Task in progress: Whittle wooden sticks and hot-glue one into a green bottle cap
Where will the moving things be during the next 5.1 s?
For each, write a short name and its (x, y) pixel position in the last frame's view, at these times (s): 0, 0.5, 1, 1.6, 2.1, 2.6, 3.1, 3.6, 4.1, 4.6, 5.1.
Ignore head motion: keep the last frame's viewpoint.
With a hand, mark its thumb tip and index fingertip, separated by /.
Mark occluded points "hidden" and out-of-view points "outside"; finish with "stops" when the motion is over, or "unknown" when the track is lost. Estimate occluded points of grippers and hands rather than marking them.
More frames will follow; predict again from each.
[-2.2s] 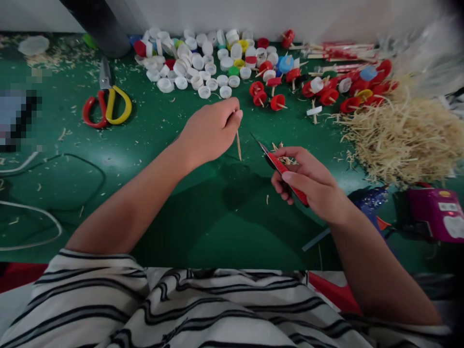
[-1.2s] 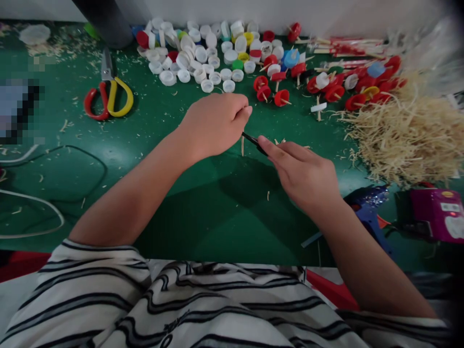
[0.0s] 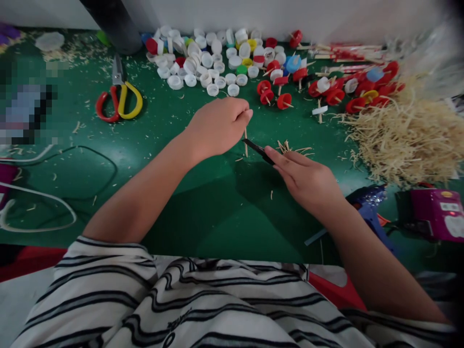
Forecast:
thin wooden stick: (246, 135) (246, 148) (245, 136) (245, 135) (242, 133) (246, 138) (248, 144) (245, 139) stops
red utility knife: (268, 158) (264, 158) (262, 162) (267, 161) (262, 167) (263, 167) (266, 162) (267, 164) (266, 156) stops
left hand: (250, 111)/(234, 123) (259, 116)/(242, 130) (247, 111)/(232, 125) (249, 112)/(234, 125) (246, 111)/(231, 124) (252, 114)/(238, 128) (254, 119)/(245, 130) (245, 118)/(240, 127) (248, 118)/(240, 126) (254, 118)/(245, 126) (249, 116)/(242, 124)
right hand: (280, 167)/(264, 149) (278, 165)/(260, 147) (277, 167)/(259, 153) (278, 169)/(264, 153) (275, 174)/(260, 158) (277, 173)/(262, 158) (279, 168)/(263, 151) (278, 172)/(265, 154) (278, 162)/(263, 149) stops

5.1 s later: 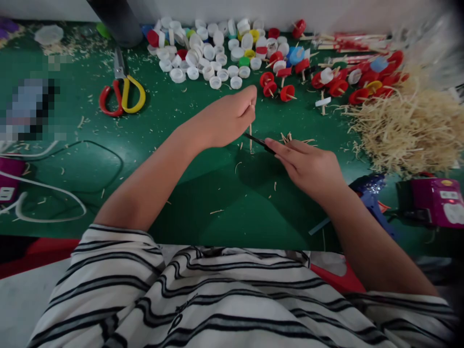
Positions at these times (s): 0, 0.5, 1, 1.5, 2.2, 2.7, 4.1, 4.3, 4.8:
right hand: (281, 155)/(267, 141) (285, 162)/(271, 146) (276, 162)/(263, 149) (284, 153)/(269, 140) (283, 158)/(269, 141) (281, 159)/(266, 142) (280, 162)/(266, 145) (277, 159)/(263, 143) (278, 158)/(264, 144)

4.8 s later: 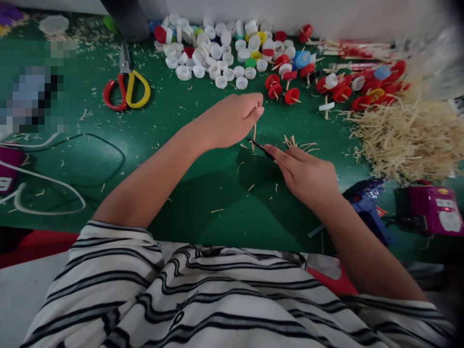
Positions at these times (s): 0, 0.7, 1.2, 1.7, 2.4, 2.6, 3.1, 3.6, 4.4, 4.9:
thin wooden stick: (255, 130) (254, 128) (255, 132) (257, 131) (261, 141) (262, 137) (262, 136) (263, 137) (256, 117) (245, 123)
red utility knife: (269, 155) (274, 165) (273, 156) (276, 158) (279, 160) (282, 160) (281, 159) (281, 158) (285, 162) (295, 157)
left hand: (262, 109)/(249, 120) (259, 111)/(249, 121) (261, 110)/(251, 122) (263, 114)/(254, 126) (271, 121)/(264, 130) (267, 117)/(261, 128) (267, 116)/(259, 128) (267, 113)/(256, 128) (245, 92)/(241, 102) (250, 107)/(234, 121)
right hand: (281, 160)/(267, 146) (285, 170)/(271, 155) (285, 161)/(270, 148) (288, 164)/(272, 150) (291, 164)/(276, 150) (292, 163)/(277, 151) (291, 164)/(277, 151) (290, 163)/(276, 149) (294, 167)/(279, 152) (303, 161)/(287, 143)

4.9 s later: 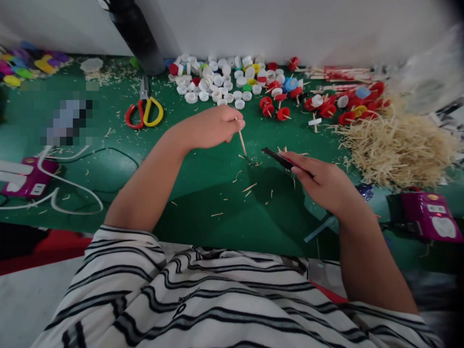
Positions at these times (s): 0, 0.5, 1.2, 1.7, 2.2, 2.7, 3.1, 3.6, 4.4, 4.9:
thin wooden stick: (241, 137) (253, 143) (222, 108) (191, 132) (168, 140) (19, 192) (132, 170) (147, 164) (195, 157) (225, 140)
red utility knife: (287, 165) (283, 170) (324, 139) (235, 163) (142, 169) (6, 239) (99, 209) (111, 199) (163, 180) (189, 157)
left hand: (244, 124)/(231, 135) (256, 134)/(242, 142) (219, 90)/(206, 112) (177, 122)/(181, 145) (158, 151)/(159, 171) (53, 197)/(60, 218) (124, 179)/(124, 195) (139, 173)/(139, 189) (185, 162)/(184, 177) (204, 138)/(207, 156)
right hand: (295, 169)/(280, 153) (291, 174)/(274, 159) (334, 155)/(319, 126) (240, 176)/(229, 146) (174, 201)/(150, 182) (178, 236)/(174, 201) (254, 185)/(252, 159) (257, 176)/(261, 144) (251, 174)/(262, 149) (301, 144)/(298, 150)

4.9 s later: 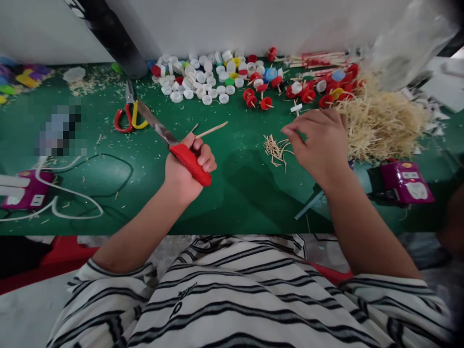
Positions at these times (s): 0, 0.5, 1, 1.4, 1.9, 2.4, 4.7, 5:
thin wooden stick: (210, 131) (240, 116) (257, 114) (244, 111) (235, 113) (222, 146) hidden (218, 157)
red utility knife: (178, 151) (220, 131) (247, 134) (247, 160) (257, 154) (259, 152) (243, 160) (240, 161)
left hand: (191, 133)/(194, 148) (222, 118)/(227, 129) (235, 116)/(237, 129) (226, 119)/(234, 131) (227, 96)/(221, 122) (224, 138)/(213, 149) unknown
right hand: (281, 128)/(281, 135) (271, 130)/(261, 130) (252, 138)/(239, 141) (240, 156)/(237, 152) (252, 155)/(251, 154) (252, 156)/(253, 165) (245, 164)/(237, 155) (242, 163)/(234, 155)

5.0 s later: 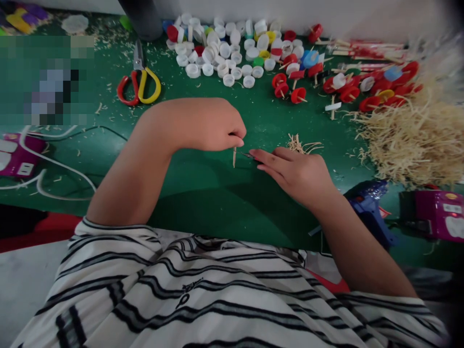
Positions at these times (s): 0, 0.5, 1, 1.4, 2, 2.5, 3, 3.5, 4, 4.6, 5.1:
red utility knife: (258, 160) (256, 160) (249, 160) (251, 162) (253, 165) (253, 166) (253, 168) (252, 169) (251, 172) (250, 176) (258, 164)
left hand: (240, 143)/(222, 153) (241, 142)/(222, 151) (237, 139)/(218, 145) (236, 139)/(216, 145) (235, 140)/(216, 145) (236, 140)/(219, 146) (235, 139)/(220, 148) (233, 140)/(215, 149) (234, 141)/(215, 149) (235, 142)/(214, 149) (241, 137)/(221, 147)
right hand: (261, 165)/(252, 153) (261, 169)/(249, 153) (253, 167)/(243, 154) (255, 170)/(246, 158) (255, 173)/(249, 159) (255, 174)/(250, 161) (255, 176)/(249, 162) (253, 176)/(248, 163) (253, 177)/(247, 164) (251, 182)/(248, 170) (259, 171)/(253, 159)

